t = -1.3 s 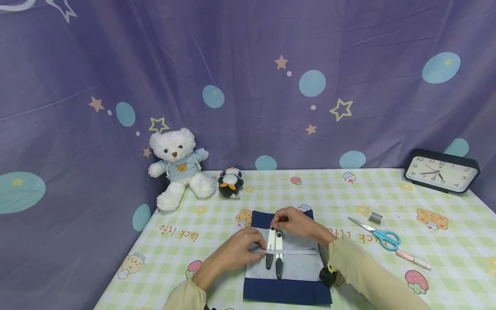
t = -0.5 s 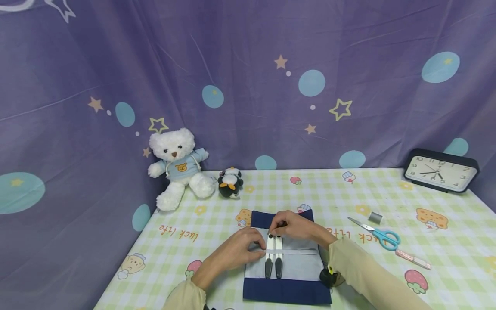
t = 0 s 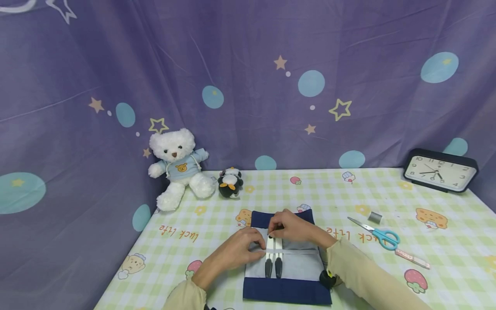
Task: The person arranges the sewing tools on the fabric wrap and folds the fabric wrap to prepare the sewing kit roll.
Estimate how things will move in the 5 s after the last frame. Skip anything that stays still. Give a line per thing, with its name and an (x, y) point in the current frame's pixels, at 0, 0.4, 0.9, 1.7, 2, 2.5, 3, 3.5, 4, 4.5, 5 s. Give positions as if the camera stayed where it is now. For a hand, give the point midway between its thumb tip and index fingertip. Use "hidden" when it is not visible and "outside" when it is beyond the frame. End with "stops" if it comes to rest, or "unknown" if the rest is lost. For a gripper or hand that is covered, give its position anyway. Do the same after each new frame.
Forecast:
left hand: (260, 252) (260, 252) (259, 252) (247, 250) stops
right hand: (263, 235) (264, 236) (263, 234) (292, 219) (324, 216) (371, 216) (387, 230) stops

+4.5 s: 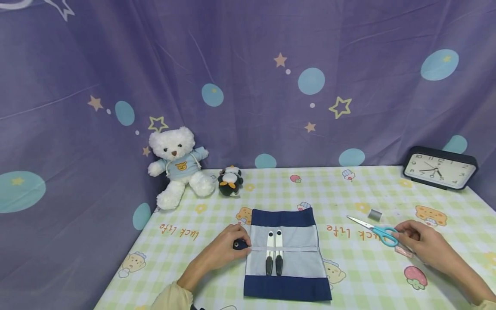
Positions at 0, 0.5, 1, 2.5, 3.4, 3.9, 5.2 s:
blue-handled scissors: (377, 231) (376, 231) (374, 232) (373, 233) (377, 226) (368, 222) (326, 220)
right hand: (389, 230) (388, 230) (386, 232) (385, 230) (390, 216) (380, 210) (332, 205)

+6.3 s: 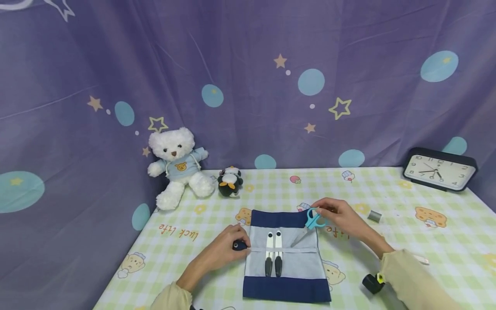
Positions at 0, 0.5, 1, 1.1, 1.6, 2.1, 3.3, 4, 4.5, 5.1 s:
blue-handled scissors: (308, 227) (303, 231) (299, 232) (298, 234) (296, 234) (294, 236) (292, 248) stops
right hand: (309, 208) (300, 210) (293, 212) (292, 213) (288, 214) (284, 216) (281, 228) (291, 225) (344, 218) (373, 216)

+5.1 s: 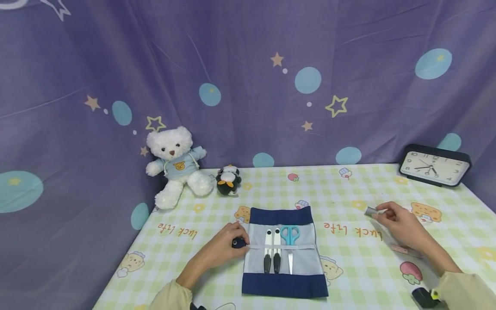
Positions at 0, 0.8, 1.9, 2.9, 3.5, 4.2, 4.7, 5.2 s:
gray thread spool: (371, 212) (369, 211) (349, 216) (309, 233) (308, 238) stops
left hand: (244, 247) (269, 241) (293, 248) stops
right hand: (370, 212) (368, 211) (346, 216) (305, 228) (301, 232) stops

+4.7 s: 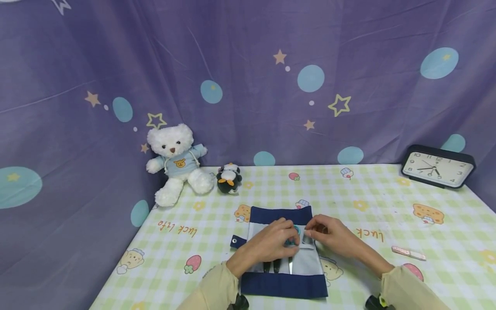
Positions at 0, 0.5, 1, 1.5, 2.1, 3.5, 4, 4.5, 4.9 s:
left hand: (293, 247) (293, 247) (293, 247) (293, 247) (293, 248) (293, 248) (293, 248) (279, 243) (253, 239)
right hand: (300, 232) (300, 234) (300, 234) (300, 235) (301, 238) (299, 242) (299, 238) (322, 230) (359, 230)

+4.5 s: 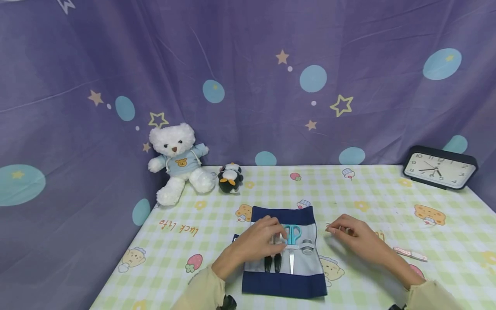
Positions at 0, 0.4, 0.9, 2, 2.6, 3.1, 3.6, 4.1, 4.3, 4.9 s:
pink and white marking pen: (410, 254) (410, 254) (410, 254) (410, 254) (412, 252) (411, 250) (412, 249) (413, 247) stops
left hand: (280, 243) (254, 239) (243, 243) stops
right hand: (323, 230) (361, 230) (411, 245) (418, 257) (419, 254) (418, 252) (418, 249) (419, 246) (420, 245) (422, 243)

